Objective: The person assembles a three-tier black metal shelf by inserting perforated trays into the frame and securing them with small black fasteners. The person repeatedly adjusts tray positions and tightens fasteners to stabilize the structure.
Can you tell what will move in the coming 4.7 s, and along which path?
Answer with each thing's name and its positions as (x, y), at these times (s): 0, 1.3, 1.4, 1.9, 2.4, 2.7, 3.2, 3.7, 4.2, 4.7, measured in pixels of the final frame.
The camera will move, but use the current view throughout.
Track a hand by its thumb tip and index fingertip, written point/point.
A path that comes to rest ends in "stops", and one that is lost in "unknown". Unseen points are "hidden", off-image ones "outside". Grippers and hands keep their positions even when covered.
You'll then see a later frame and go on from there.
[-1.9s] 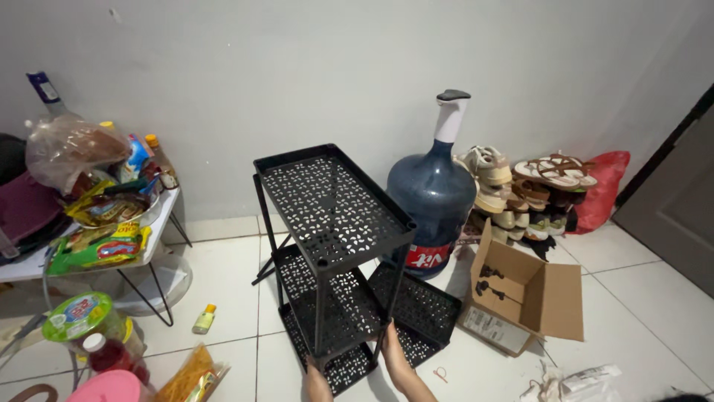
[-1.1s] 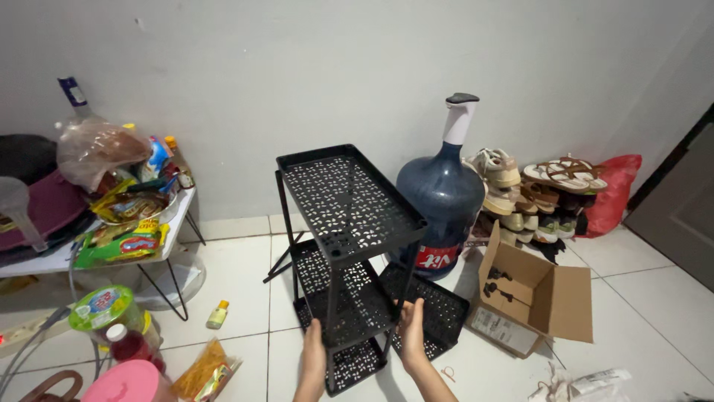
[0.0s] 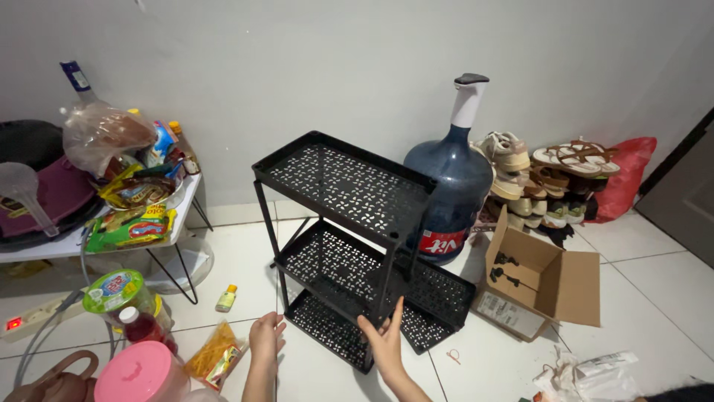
left hand: (271, 316)/(275, 315) (277, 312)/(278, 306) (271, 308)/(273, 307) (244, 262)/(245, 255) (256, 239)/(264, 219) (260, 241)/(272, 228) (263, 244)/(265, 220) (264, 248)/(264, 219) (263, 257)/(263, 220) (280, 266)/(266, 238)
right hand: (362, 318)/(404, 298) (397, 288)/(399, 274) (398, 288)/(398, 274) (420, 290)/(432, 282) (286, 279)/(280, 270) (281, 275)/(274, 280) (285, 272)/(277, 279) (282, 274)/(273, 280) (280, 275)/(273, 281) (258, 249)/(264, 221)

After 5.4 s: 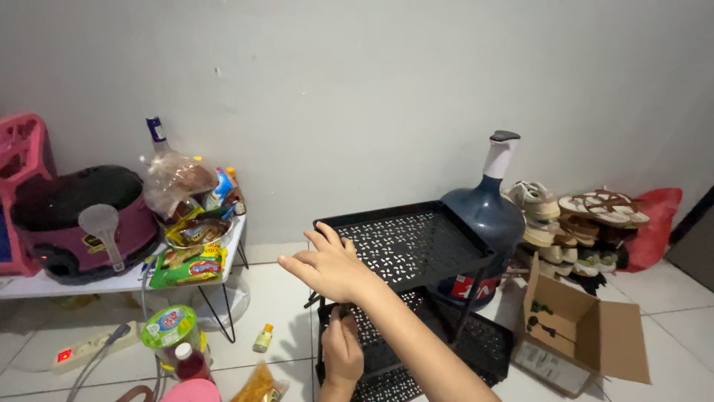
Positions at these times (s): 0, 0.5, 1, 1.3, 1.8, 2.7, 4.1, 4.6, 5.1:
right hand: (284, 266)/(292, 261) (276, 280)/(297, 265) (281, 238)/(288, 200) (272, 260)/(274, 202) (280, 247)/(292, 184) (276, 247)/(290, 177) (352, 184)/(347, 239) (354, 190)/(348, 243) (327, 197)/(332, 251)

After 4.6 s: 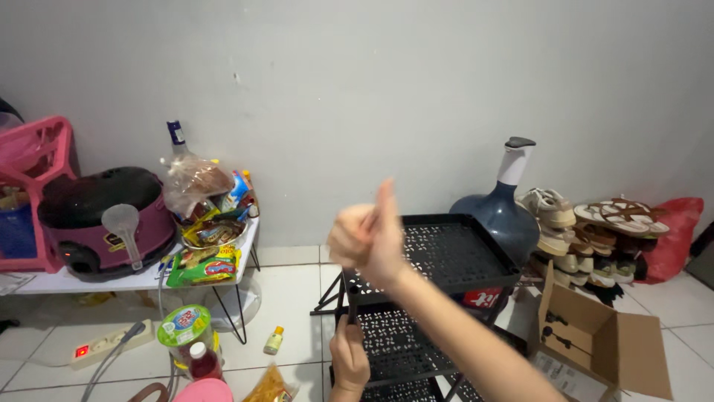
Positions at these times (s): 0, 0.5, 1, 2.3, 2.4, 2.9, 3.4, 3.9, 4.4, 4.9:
left hand: (353, 325)/(355, 318) (354, 322)/(359, 315) (353, 326)/(355, 314) (337, 298)/(319, 282) (376, 291)/(366, 275) (475, 297)/(486, 271) (452, 302)/(463, 279) (323, 308)/(341, 314) (328, 305)/(338, 312) (474, 322)/(464, 308)
right hand: (374, 196)/(366, 249) (347, 203)/(350, 256) (368, 185)/(364, 236) (543, 226)/(526, 262) (551, 242)/(528, 269) (519, 260)/(485, 279) (504, 271)/(494, 293) (504, 271)/(493, 295) (502, 275)/(489, 301) (505, 269)/(476, 285)

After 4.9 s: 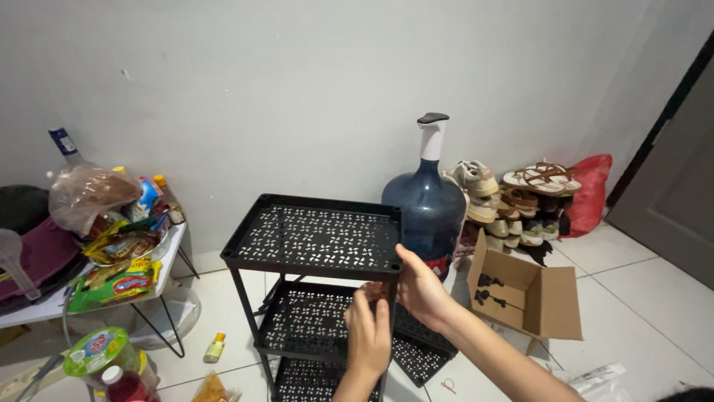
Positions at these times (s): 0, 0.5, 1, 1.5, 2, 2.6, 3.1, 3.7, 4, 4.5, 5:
left hand: (378, 302)/(372, 288) (387, 303)/(394, 294) (386, 306)/(392, 304) (385, 307)/(383, 296) (382, 310)/(381, 299) (380, 311)/(384, 297) (376, 313)/(385, 311) (372, 314)/(385, 315) (367, 313)/(380, 315) (361, 318)/(375, 316) (362, 319)/(373, 321)
right hand: (399, 246)/(376, 265) (393, 256)/(394, 279) (452, 158)/(434, 216) (376, 177)/(379, 231) (370, 173)/(372, 218) (308, 250)/(320, 193) (326, 238)/(327, 196) (305, 257)/(310, 202) (355, 292)/(361, 283) (357, 296)/(358, 286) (290, 228)/(296, 188)

